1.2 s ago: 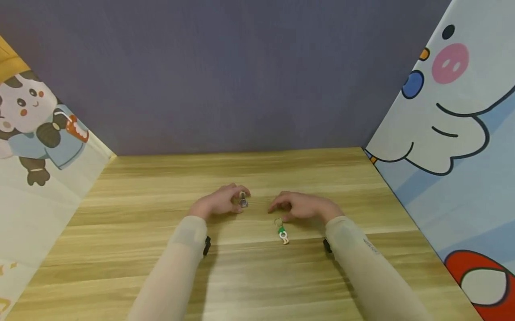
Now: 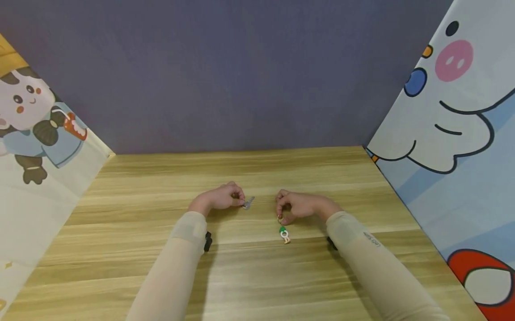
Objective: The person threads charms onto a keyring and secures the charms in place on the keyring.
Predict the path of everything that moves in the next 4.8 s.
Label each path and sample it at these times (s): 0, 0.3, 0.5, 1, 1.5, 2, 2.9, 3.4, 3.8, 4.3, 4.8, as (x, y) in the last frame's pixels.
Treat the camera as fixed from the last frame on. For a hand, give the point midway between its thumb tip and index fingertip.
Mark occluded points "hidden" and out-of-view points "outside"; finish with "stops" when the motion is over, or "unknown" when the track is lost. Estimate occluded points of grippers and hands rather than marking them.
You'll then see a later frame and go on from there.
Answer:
small silver key on a ring: (249, 203) (248, 202) (247, 200) (249, 200) (249, 200) (245, 197) (243, 196) (248, 194) (255, 196) (261, 201) (263, 203)
keyring with green and white charm: (283, 231) (283, 231) (283, 230) (283, 230) (286, 210) (291, 196) (287, 194) (282, 196) (281, 196) (274, 202) (274, 205)
left hand: (244, 205) (245, 202) (245, 201) (244, 202) (244, 202) (241, 197) (246, 194) (250, 191) (255, 194) (260, 199) (262, 201)
right hand: (283, 223) (283, 221) (284, 219) (283, 216) (286, 201) (285, 185) (280, 184) (277, 184) (275, 188) (267, 196) (267, 200)

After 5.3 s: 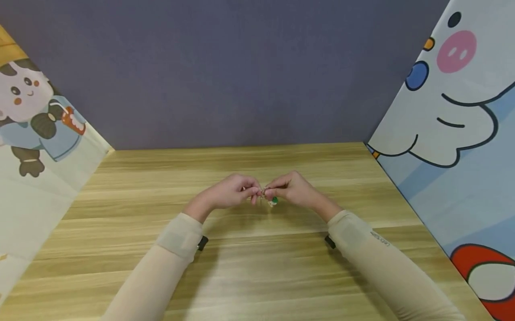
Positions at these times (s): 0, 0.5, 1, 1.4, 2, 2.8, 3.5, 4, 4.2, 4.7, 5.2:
small silver key on a ring: (265, 197) (267, 243) (267, 243) (269, 245) (266, 226) (264, 211) (264, 209) (268, 215) (267, 215) (266, 201) (265, 192)
keyring with green and white charm: (274, 199) (275, 197) (278, 198) (279, 199) (278, 201) (278, 211) (277, 211) (281, 214) (280, 213) (277, 204) (278, 197)
left hand: (261, 195) (259, 200) (272, 243) (270, 248) (266, 226) (262, 209) (263, 207) (266, 211) (266, 211) (266, 204) (267, 189)
right hand: (266, 195) (267, 191) (271, 192) (272, 194) (270, 197) (270, 208) (269, 209) (271, 213) (270, 212) (268, 199) (269, 190)

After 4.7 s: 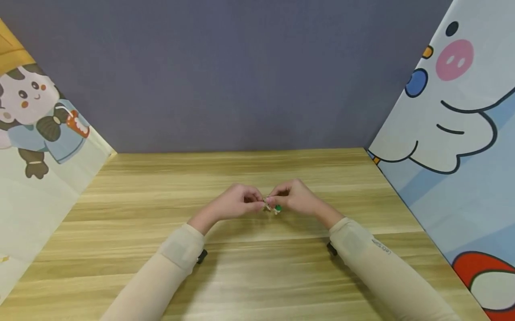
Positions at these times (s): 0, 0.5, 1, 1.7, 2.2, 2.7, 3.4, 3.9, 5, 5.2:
small silver key on a ring: (266, 205) (265, 196) (265, 199) (258, 196) (258, 197) (256, 195) (255, 196) (257, 195) stops
keyring with green and white charm: (278, 208) (278, 201) (274, 201) (267, 198) (270, 200) (269, 200) (266, 201) (266, 201) (268, 197) (270, 196)
left hand: (266, 208) (268, 192) (267, 192) (258, 193) (259, 196) (259, 193) (256, 197) (257, 194) (258, 189) (258, 188)
right hand: (268, 203) (270, 194) (265, 193) (258, 189) (260, 192) (261, 193) (260, 193) (262, 189) stops

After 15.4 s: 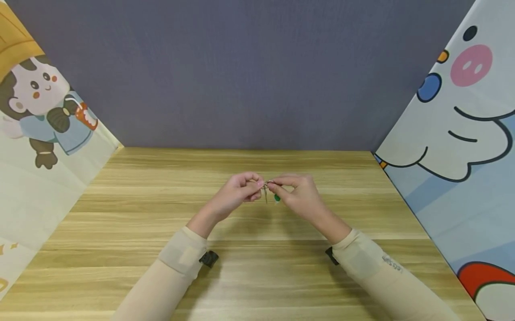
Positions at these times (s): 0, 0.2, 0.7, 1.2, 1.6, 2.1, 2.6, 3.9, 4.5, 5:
small silver key on a ring: (266, 193) (265, 191) (262, 192) (263, 191) (264, 193) (263, 193) (261, 193) (255, 187) (254, 189) (255, 198)
keyring with green and white charm: (277, 197) (276, 196) (274, 196) (272, 198) (273, 198) (272, 199) (275, 200) (283, 187) (287, 187) (288, 195)
left hand: (265, 187) (265, 186) (263, 188) (263, 187) (263, 188) (262, 188) (261, 187) (260, 190) (260, 191) (259, 201)
right hand: (269, 186) (269, 186) (267, 186) (266, 186) (267, 187) (268, 188) (271, 188) (282, 187) (287, 189) (290, 199)

